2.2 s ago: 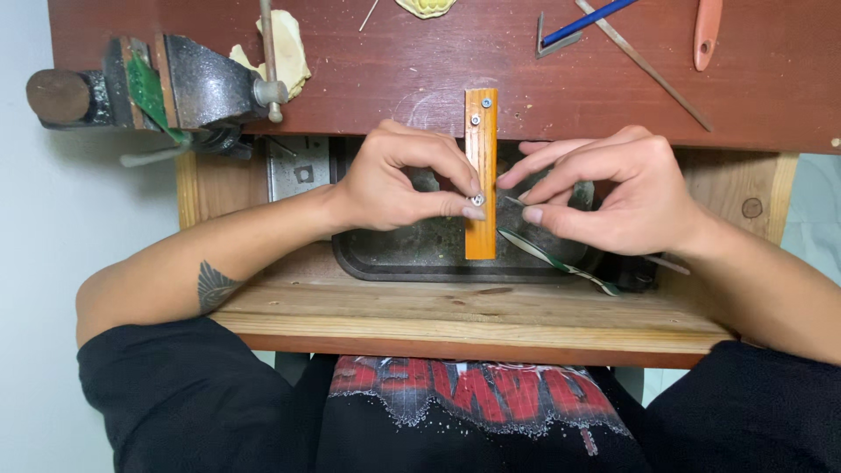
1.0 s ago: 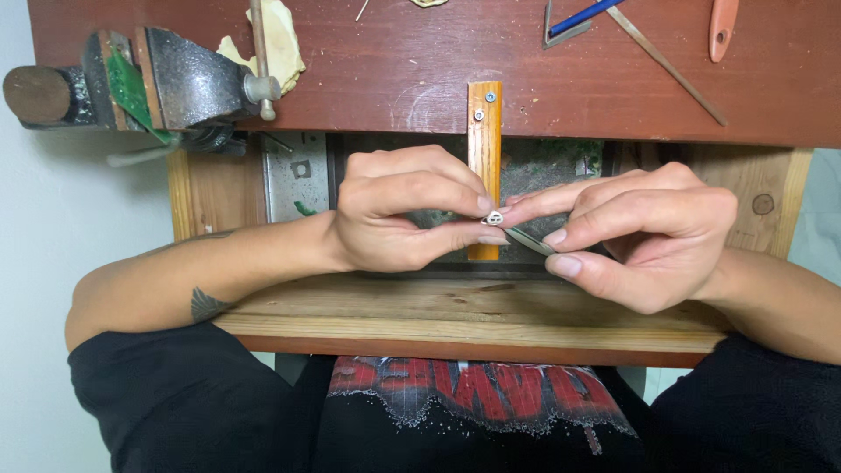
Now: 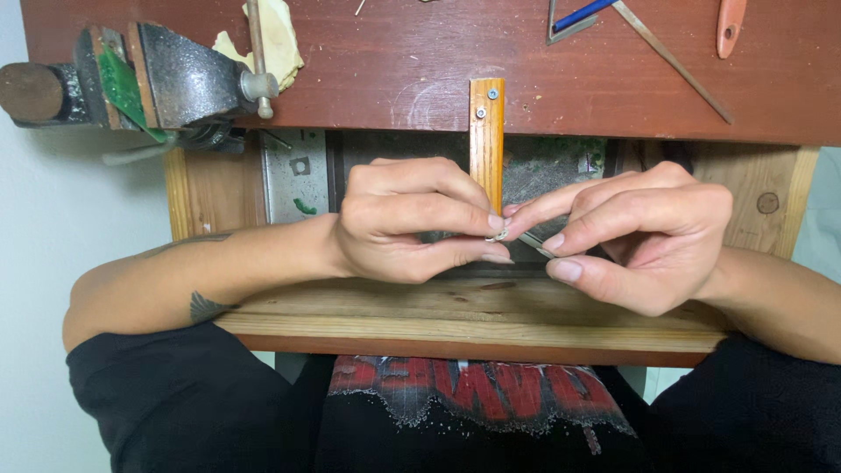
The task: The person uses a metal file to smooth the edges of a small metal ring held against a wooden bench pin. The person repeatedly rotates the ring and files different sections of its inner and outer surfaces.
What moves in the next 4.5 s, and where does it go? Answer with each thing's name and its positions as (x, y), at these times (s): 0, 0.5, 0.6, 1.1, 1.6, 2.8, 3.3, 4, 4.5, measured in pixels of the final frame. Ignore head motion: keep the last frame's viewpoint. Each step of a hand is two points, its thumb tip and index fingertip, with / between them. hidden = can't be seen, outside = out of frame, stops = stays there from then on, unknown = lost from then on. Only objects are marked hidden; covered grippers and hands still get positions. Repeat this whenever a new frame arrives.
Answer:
small silver ring: (499, 234) (493, 201) (488, 201) (487, 204) (486, 208) (494, 206) (486, 206) (486, 216) (481, 219)
thin metal needle file: (536, 240) (509, 208) (506, 214) (500, 217) (500, 216) (500, 215) (492, 214) (491, 221) (486, 224)
left hand: (506, 253)/(499, 226) (494, 203)/(490, 197) (488, 200)/(482, 201) (482, 212)/(476, 205) (483, 214)/(485, 205) (499, 219)/(492, 198) (487, 213)/(477, 213) (472, 226)/(479, 220) (468, 230)/(475, 225)
right hand: (548, 260)/(555, 251) (516, 212)/(519, 214) (516, 214)/(520, 220) (515, 216)/(516, 224) (513, 218)/(514, 222) (506, 217)/(511, 218) (498, 225)/(501, 215) (499, 231)/(500, 230) (511, 241)/(499, 228)

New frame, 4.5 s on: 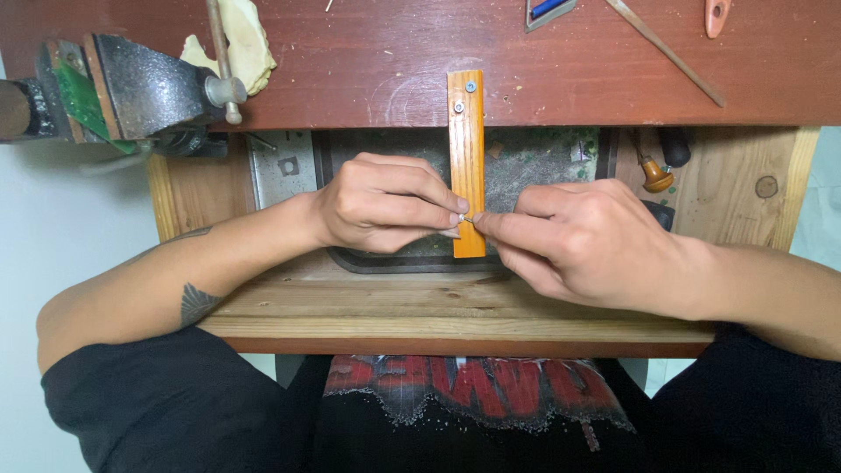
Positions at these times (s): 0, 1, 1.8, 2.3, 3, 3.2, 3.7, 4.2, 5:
left hand: (449, 229)/(456, 223) (413, 240)/(450, 223) (419, 238)/(451, 225) (416, 241)/(450, 224) (422, 234)/(450, 223) stops
right hand: (495, 237)/(484, 224) (484, 237)/(485, 235) (486, 237)/(490, 237) (487, 239)/(491, 236) (494, 237)/(503, 236) (491, 236)/(481, 231) (492, 240)/(483, 231) (489, 249)/(474, 230) (489, 251)/(478, 238)

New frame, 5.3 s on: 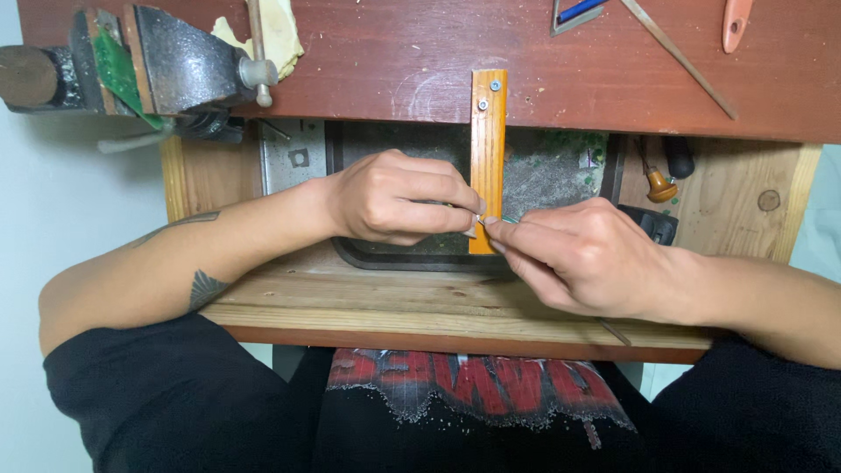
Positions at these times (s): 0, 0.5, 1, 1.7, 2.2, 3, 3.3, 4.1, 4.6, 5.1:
right hand: (503, 246)/(492, 233) (505, 251)/(491, 235) (505, 249)/(492, 235) (500, 249)/(494, 237) (502, 252)/(492, 237) (497, 251)/(489, 233) (498, 253)/(491, 236) (506, 248)/(506, 236) (507, 245)/(505, 233) (501, 236)/(514, 237)

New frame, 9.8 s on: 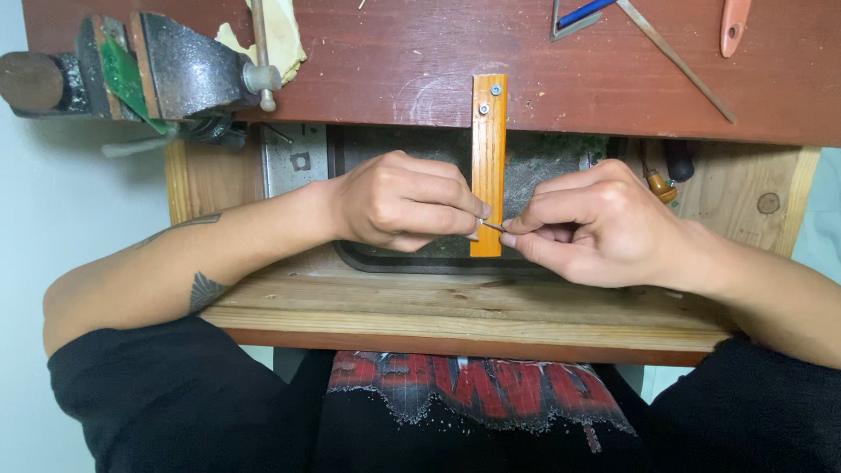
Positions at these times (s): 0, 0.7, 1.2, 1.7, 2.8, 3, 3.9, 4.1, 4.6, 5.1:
small silver ring: (480, 222) (481, 223) (480, 223) (479, 223) (481, 224) (480, 225) (483, 181) (484, 191) (486, 226) (488, 234)
thin metal needle file: (495, 227) (495, 229) (491, 230) (494, 229) (493, 230) (491, 232) (545, 190) (533, 200) (532, 212) (524, 216)
left hand: (444, 235)/(475, 225) (447, 233)/(475, 226) (443, 237)/(474, 226) (443, 238)/(473, 227) (471, 232)/(475, 236) (468, 235)/(474, 236) (487, 194)/(474, 180) (484, 213)/(477, 188) (491, 255)/(479, 221) (494, 264)/(482, 234)
right hand: (506, 235)/(522, 242) (502, 236)/(524, 245) (494, 239)/(513, 244) (505, 241)/(548, 251) (511, 239)/(521, 253) (511, 239)/(518, 253) (548, 209)/(561, 201) (534, 220)/(551, 209) (529, 230)/(544, 215) (524, 233)/(539, 219)

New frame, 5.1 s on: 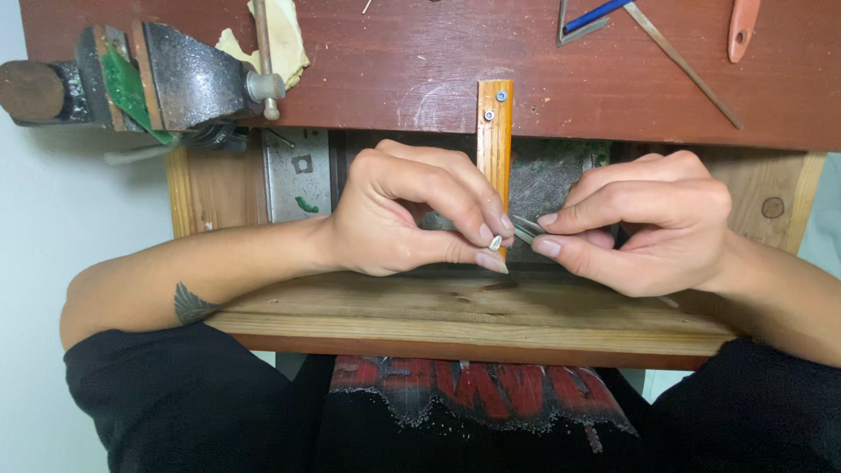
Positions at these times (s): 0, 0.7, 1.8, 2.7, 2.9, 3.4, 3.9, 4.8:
small silver ring: (495, 243) (493, 246) (475, 213) stops
thin metal needle file: (531, 223) (532, 228) (504, 235) (491, 225) stops
left hand: (501, 273)/(489, 244) (496, 269)/(473, 250) (479, 220)/(464, 216) (480, 223)/(471, 215) stops
right hand: (530, 240)/(546, 226) (532, 243)/(545, 227) (506, 248)/(517, 238) (499, 237)/(509, 239) (499, 235)/(509, 238) (501, 240)/(511, 242) (499, 237)/(509, 240) (497, 238)/(519, 247)

